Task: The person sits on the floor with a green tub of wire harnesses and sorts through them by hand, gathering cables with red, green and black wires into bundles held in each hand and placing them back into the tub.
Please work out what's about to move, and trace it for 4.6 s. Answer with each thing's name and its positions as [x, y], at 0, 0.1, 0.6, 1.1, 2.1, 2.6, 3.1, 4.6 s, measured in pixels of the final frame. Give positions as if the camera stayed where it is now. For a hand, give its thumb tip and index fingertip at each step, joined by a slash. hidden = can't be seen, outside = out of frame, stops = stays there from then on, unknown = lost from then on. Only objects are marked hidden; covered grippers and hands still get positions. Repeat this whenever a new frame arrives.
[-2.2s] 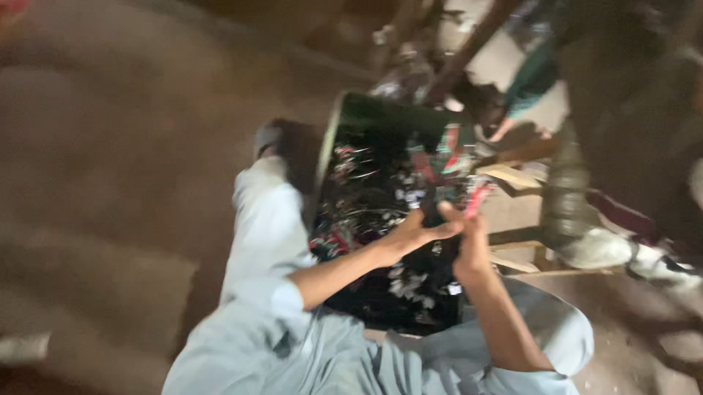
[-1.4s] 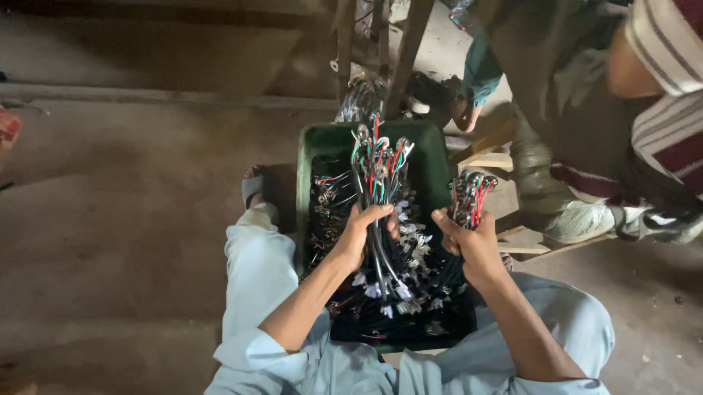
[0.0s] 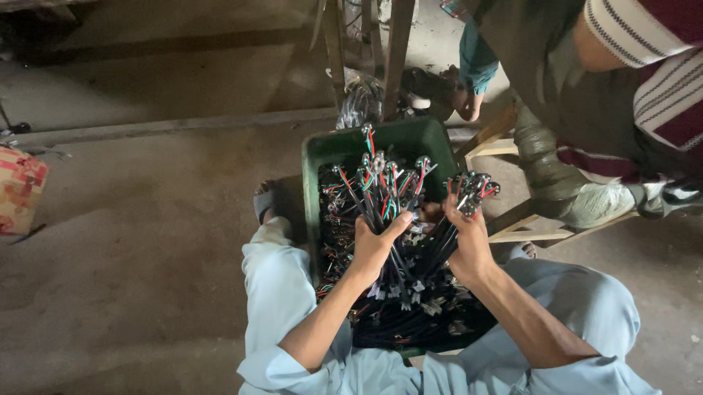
small bundle of black wire harnesses: [384, 214] [384, 212] [384, 207] [388, 216] [384, 216] [382, 215] [386, 215] [406, 215]
thick bundle of black harnesses with white connectors: [464, 208] [465, 208] [463, 209] [451, 214] [450, 215] [459, 212] [457, 213] [473, 213]
left hand: [407, 217]/[406, 216] [410, 218]/[409, 216] [409, 213]/[411, 214] [411, 222]/[410, 220] [411, 225]/[410, 215] [408, 220]/[405, 214] [402, 230]/[402, 222] [434, 239]/[427, 207]
right hand: [448, 201]/[447, 200] [441, 201]/[444, 201] [434, 207]/[439, 205] [418, 217]/[422, 213] [419, 222]/[418, 211] [434, 205]/[432, 208] [428, 215]/[426, 208] [444, 219]/[442, 216]

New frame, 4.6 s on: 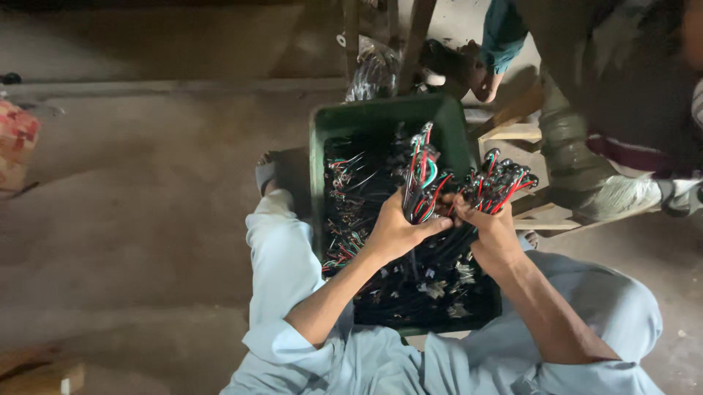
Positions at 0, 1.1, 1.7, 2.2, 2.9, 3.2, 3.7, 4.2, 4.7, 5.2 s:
small bundle of black wire harnesses: [418, 195] [385, 177] [391, 174] [392, 182] [385, 186] [385, 185] [389, 184] [381, 186] [387, 181] [386, 181]
thick bundle of black harnesses with white connectors: [489, 197] [480, 185] [483, 186] [479, 189] [455, 195] [469, 190] [471, 189] [479, 192] stops
left hand: [446, 221]/[441, 188] [412, 192]/[410, 188] [416, 194]/[412, 186] [424, 202]/[419, 194] [413, 195]/[412, 190] [411, 187]/[416, 185] [413, 195]/[413, 200] [398, 200]/[401, 186] [420, 197]/[415, 194] [409, 184]/[421, 188]
right hand: [457, 202]/[456, 198] [449, 188]/[448, 183] [447, 186]/[453, 185] [445, 189]/[449, 180] [416, 211]/[421, 195] [439, 194]/[439, 187] [432, 197]/[431, 193] [441, 196]/[452, 184] [436, 197]/[450, 183] [445, 193]/[454, 184]

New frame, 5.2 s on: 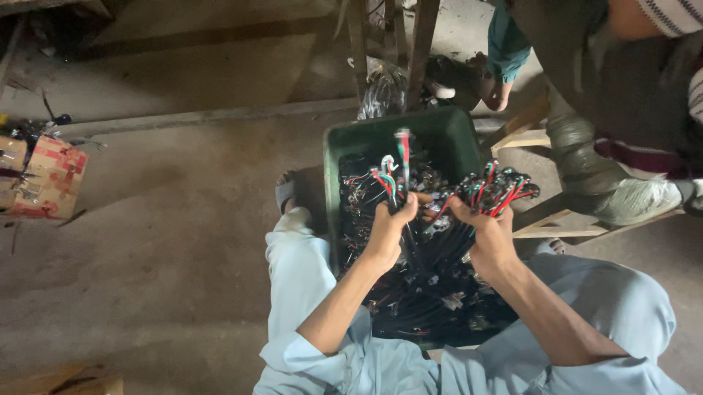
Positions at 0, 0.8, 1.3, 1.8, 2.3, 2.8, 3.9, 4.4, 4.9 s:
small bundle of black wire harnesses: [395, 195] [401, 201] [399, 203] [407, 211] [404, 203] [395, 202] [397, 205] [402, 207] [394, 209]
thick bundle of black harnesses with white connectors: [487, 197] [501, 197] [492, 199] [493, 198] [496, 197] [478, 202] [483, 199] [487, 193] [472, 202]
left hand: [417, 197]/[430, 200] [429, 212]/[431, 205] [433, 214]/[430, 215] [435, 226]/[434, 222] [435, 215]/[433, 209] [428, 208]/[423, 204] [433, 212]/[417, 209] [420, 219]/[429, 190] [410, 203]/[426, 204]
right hand: [454, 204]/[462, 195] [467, 194]/[477, 188] [457, 199]/[464, 191] [461, 196]/[469, 191] [455, 204]/[465, 192] [436, 217]/[442, 203] [446, 215]/[452, 197] [443, 208]/[450, 191] [430, 219]/[437, 201]

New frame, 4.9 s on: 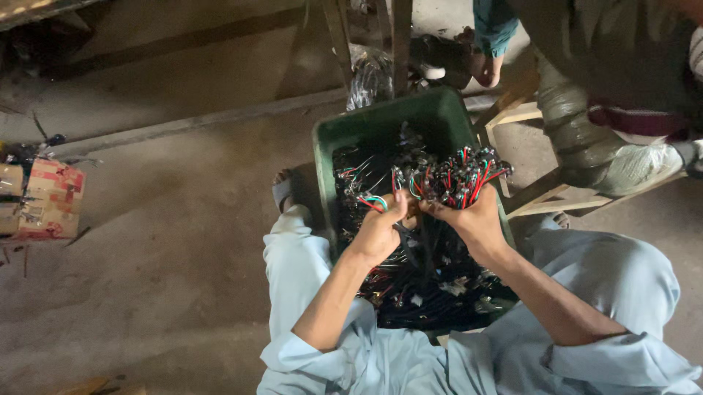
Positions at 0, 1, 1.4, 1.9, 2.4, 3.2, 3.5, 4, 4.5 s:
small bundle of black wire harnesses: [388, 200] [381, 199] [370, 188] [384, 203] [374, 199] [389, 214] [412, 214] hidden hidden
thick bundle of black harnesses with white connectors: [465, 187] [470, 184] [487, 177] [471, 183] [463, 189] [469, 184] [463, 199] [440, 202] [454, 195]
left hand: [403, 193]/[420, 192] [420, 196]/[422, 196] [391, 183]/[400, 177] [418, 206]/[426, 189] [409, 203]/[420, 189] [425, 224]/[438, 191] [432, 208]/[433, 219] [416, 202]/[428, 180] [460, 242]/[444, 199]
right hand: [423, 207]/[429, 189] [430, 203]/[438, 186] [440, 196]/[450, 181] [427, 197]/[435, 186] [422, 206]/[429, 188] [433, 203]/[439, 191] [424, 218]/[433, 205] [412, 230]/[414, 202] [437, 207]/[440, 182]

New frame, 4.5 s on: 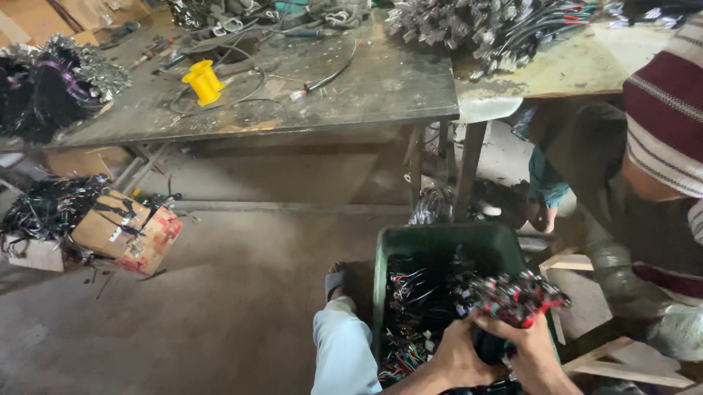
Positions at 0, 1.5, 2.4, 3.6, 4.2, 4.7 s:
thick bundle of black harnesses with white connectors: [503, 316] [568, 326] [453, 380] [453, 380] [451, 378] outside
left hand: [507, 367]/[492, 318] [408, 285]/[402, 263] [399, 280]/[389, 266] [465, 362]/[453, 356] [470, 363]/[463, 364] [426, 283]/[425, 267]
right hand: [486, 323]/[490, 301] [544, 318]/[561, 300] outside/[417, 363] outside outside outside/[448, 371]

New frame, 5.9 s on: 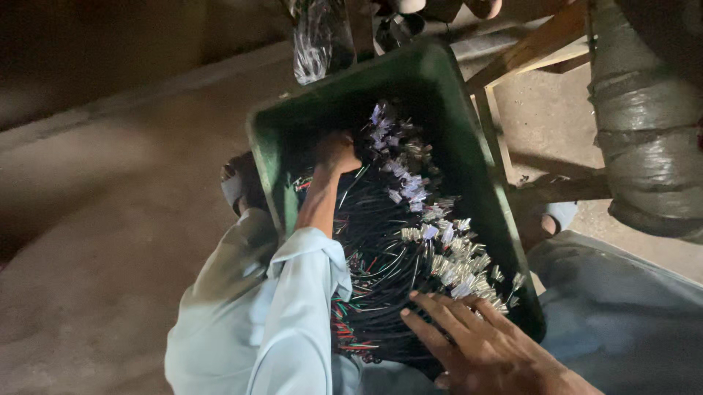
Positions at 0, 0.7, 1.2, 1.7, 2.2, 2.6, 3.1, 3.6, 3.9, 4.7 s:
bundle of black harnesses with lilac connectors: [349, 159] [282, 126] [289, 221] [297, 233] [336, 239] [358, 248] [305, 267] [359, 208] [391, 238] [407, 284]
left hand: [355, 157]/[351, 141] [325, 140]/[316, 123] [341, 232]/[328, 171] [341, 254]/[339, 190] [381, 267]/[373, 215] [397, 276]/[392, 227] [322, 274]/[322, 221] [391, 221]/[384, 181] [381, 221]/[393, 186] [401, 260]/[434, 235]
right hand: [441, 382]/[406, 312] [437, 283]/[435, 244] [447, 244]/[454, 205] [427, 219]/[425, 172] [398, 251]/[399, 208] [429, 214]/[430, 201] [413, 187]/[400, 209] [372, 286]/[395, 196] [395, 266]/[398, 208] [431, 259]/[386, 247]

